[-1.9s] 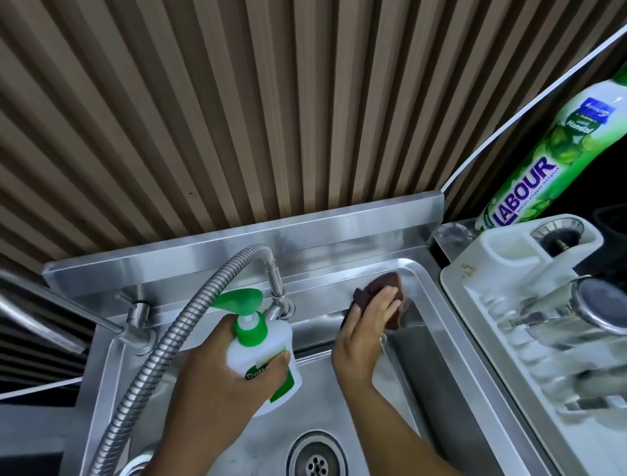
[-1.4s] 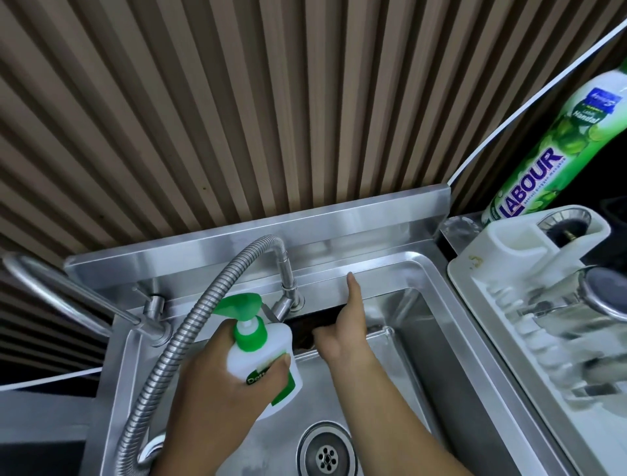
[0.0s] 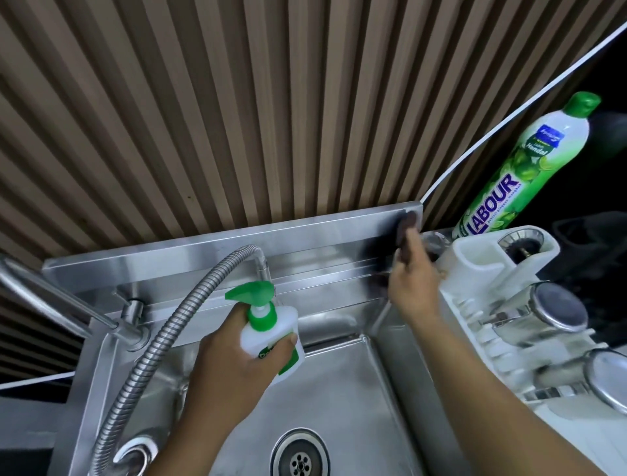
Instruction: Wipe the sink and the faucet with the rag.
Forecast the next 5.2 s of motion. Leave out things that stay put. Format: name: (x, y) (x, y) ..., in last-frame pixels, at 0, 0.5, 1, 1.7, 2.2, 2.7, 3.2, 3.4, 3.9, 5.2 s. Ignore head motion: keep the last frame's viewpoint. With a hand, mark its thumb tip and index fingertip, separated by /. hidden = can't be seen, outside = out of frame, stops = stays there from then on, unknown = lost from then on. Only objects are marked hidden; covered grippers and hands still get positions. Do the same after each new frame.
white and green soap pump bottle: (271, 337) (331, 271) stops
dark brown rag: (406, 233) (410, 302) (398, 264) (385, 292) (398, 306) (400, 302) (448, 384) (481, 454) outside outside
left hand: (293, 340)/(275, 321) (350, 277)/(336, 259) (351, 275)/(325, 250) (348, 330)/(334, 311) (399, 312)/(403, 308) (403, 312)/(415, 318) (450, 400)/(445, 398) (484, 464)/(486, 470) outside outside
right hand: (399, 259)/(400, 232) (390, 347)/(393, 315) (367, 283)/(384, 255) (400, 316)/(391, 281) (417, 333)/(406, 303) (417, 334)/(403, 304) (462, 458)/(435, 386) outside/(466, 454) outside outside

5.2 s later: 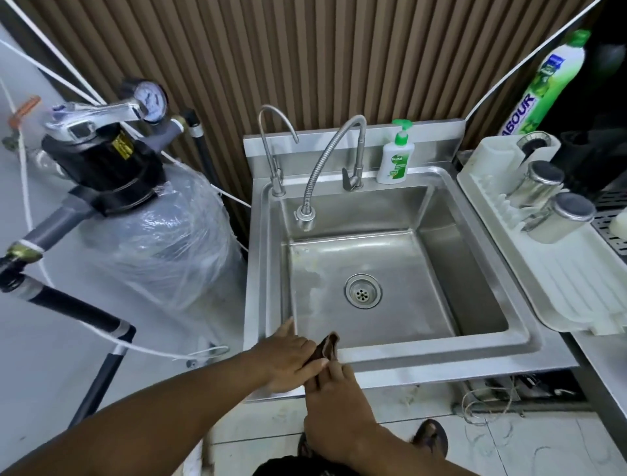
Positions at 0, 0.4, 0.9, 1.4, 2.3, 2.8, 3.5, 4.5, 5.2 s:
dark brown rag: (324, 349) (287, 356) (267, 352) (268, 305) (302, 262) (341, 272) (394, 261) (385, 248) (371, 231)
left hand: (326, 359)/(302, 363) (273, 365)/(280, 336) (251, 375)/(247, 361) (268, 347)/(253, 315) (298, 263)/(303, 253) (324, 285)/(331, 280) (419, 264)/(400, 247) (354, 242)/(363, 226) (338, 230)/(354, 220)
right hand: (313, 406)/(315, 357) (291, 387)/(288, 378) (287, 387)/(276, 376) (271, 331)/(279, 303) (297, 242)/(286, 258) (356, 263)/(350, 250) (406, 239)/(387, 222) (394, 199)/(421, 216) (394, 212)/(397, 211)

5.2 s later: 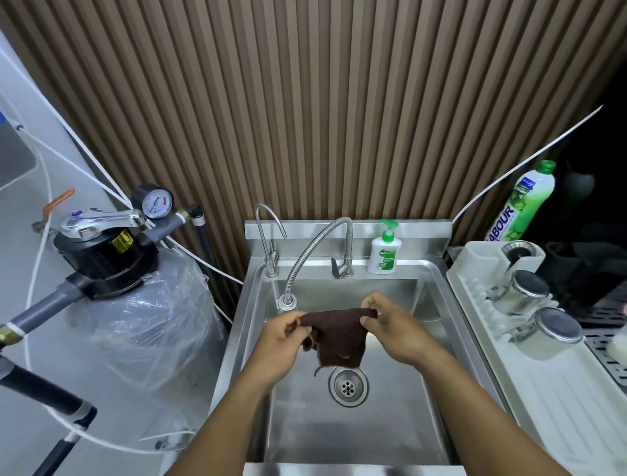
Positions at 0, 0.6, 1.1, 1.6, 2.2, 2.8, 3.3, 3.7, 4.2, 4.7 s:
dark brown rag: (338, 336) (345, 333) (347, 320) (350, 321) (352, 332) (355, 304) (347, 306) (348, 347) (358, 361) (369, 391)
flexible metal faucet spout: (315, 241) (315, 241) (315, 241) (315, 241) (315, 241) (315, 241) (315, 241) (315, 241) (315, 243) (356, 261)
left hand: (307, 331)/(322, 324) (313, 309)/(316, 320) (317, 305)/(321, 315) (321, 306)/(325, 314) (320, 310)/(325, 318) (341, 307)/(335, 310) (324, 286)/(331, 278) (325, 323)/(330, 313) (298, 292)/(295, 295) (366, 303)/(355, 320)
right hand: (363, 318)/(365, 318) (369, 308)/(371, 307) (375, 300)/(377, 302) (381, 305)/(388, 304) (368, 301)/(377, 297) (367, 285)/(367, 265) (385, 275)/(388, 288) (355, 323)/(349, 321) (364, 345)/(357, 339) (378, 384)/(368, 377)

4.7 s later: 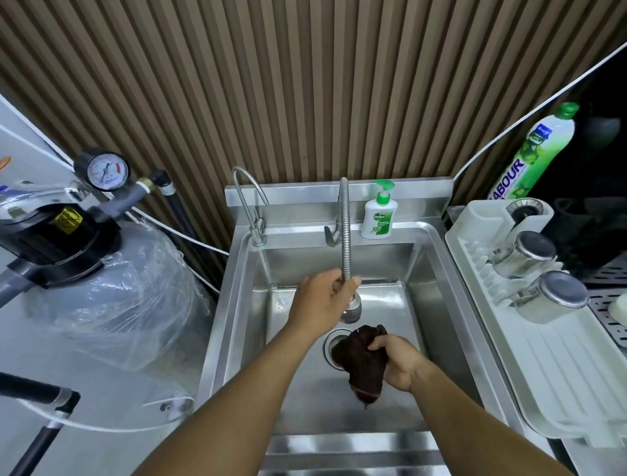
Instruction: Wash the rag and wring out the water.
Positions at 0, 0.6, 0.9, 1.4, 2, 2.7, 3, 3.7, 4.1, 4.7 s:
dark brown rag: (362, 361) (351, 346) (353, 345) (347, 344) (344, 352) (345, 362) (344, 361) (345, 346) (342, 345) (343, 356)
left hand: (358, 276)/(347, 294) (337, 232)/(324, 240) (324, 224)/(327, 240) (325, 296)/(355, 324) (332, 328)/(342, 330) (351, 319)/(353, 330) (350, 324)/(351, 333) (341, 320)/(344, 318) (327, 316)/(338, 321) (352, 317)/(352, 330)
right hand: (372, 355)/(361, 346) (363, 334)/(347, 330) (365, 335)/(347, 330) (352, 324)/(336, 323) (355, 331)/(348, 333) (341, 322)/(338, 329) (339, 327)/(343, 329) (349, 320)/(342, 328) (352, 315)/(339, 318) (338, 322)/(341, 328)

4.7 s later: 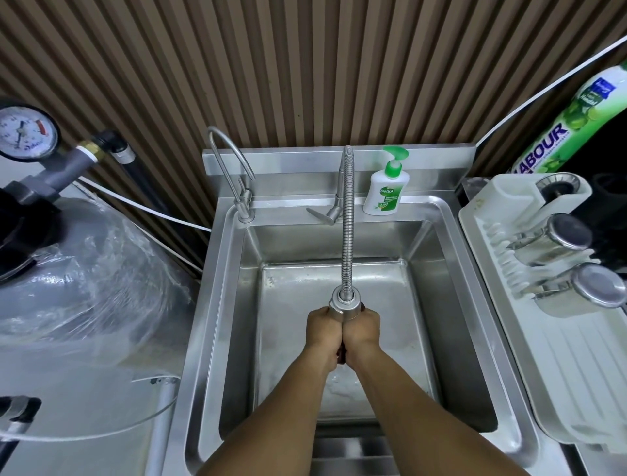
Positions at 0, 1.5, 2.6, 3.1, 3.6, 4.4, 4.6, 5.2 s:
dark brown rag: (342, 351) (343, 353) (342, 338) (343, 332) (345, 349) (342, 346) (338, 335) (346, 335)
left hand: (352, 309)/(353, 322) (346, 316)/(348, 322) (309, 292)/(345, 304) (306, 295)/(336, 297) (354, 301)/(360, 311) (342, 304)/(348, 322) (310, 264)/(329, 280) (302, 194)/(309, 209)
right hand: (336, 312)/(340, 320) (338, 310)/(341, 319) (360, 304)/(333, 309) (366, 302)/(347, 303) (344, 295)/(339, 312) (338, 309)/(335, 323) (348, 297)/(325, 312) (357, 297)/(334, 314)

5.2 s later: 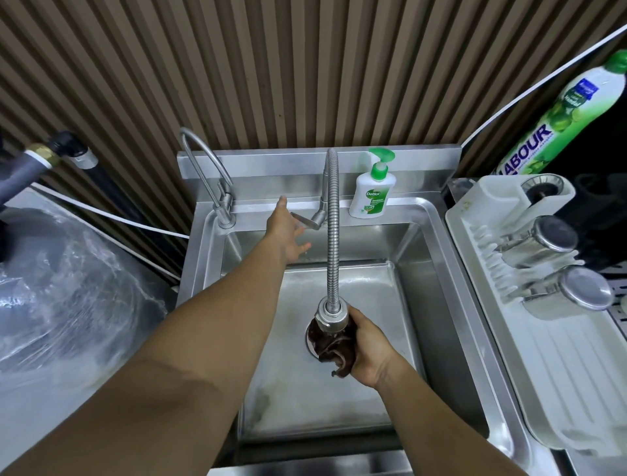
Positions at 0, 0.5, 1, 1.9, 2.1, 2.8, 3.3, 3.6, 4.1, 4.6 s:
dark brown rag: (334, 346) (334, 348) (334, 365) (347, 399) (351, 395) (375, 396) (381, 416) (370, 413) (357, 397) (344, 382)
metal faucet lever handle: (306, 221) (322, 215) stops
left hand: (285, 198)/(293, 213) (319, 208)/(328, 215) (314, 363)/(315, 322) (353, 408)/(342, 399) (345, 396)/(346, 396) (354, 393)/(357, 379) (358, 396)/(350, 385) (341, 401)/(341, 388) (340, 392)/(342, 386) (333, 389)/(334, 358)
right hand: (344, 305)/(321, 324) (340, 314)/(320, 327) (339, 347)/(320, 350) (337, 388)/(342, 385) (341, 389)/(345, 388) (369, 335)/(332, 414) (351, 438)/(358, 426) (360, 424)/(364, 417) (356, 382)/(340, 349) (349, 387)/(343, 363)

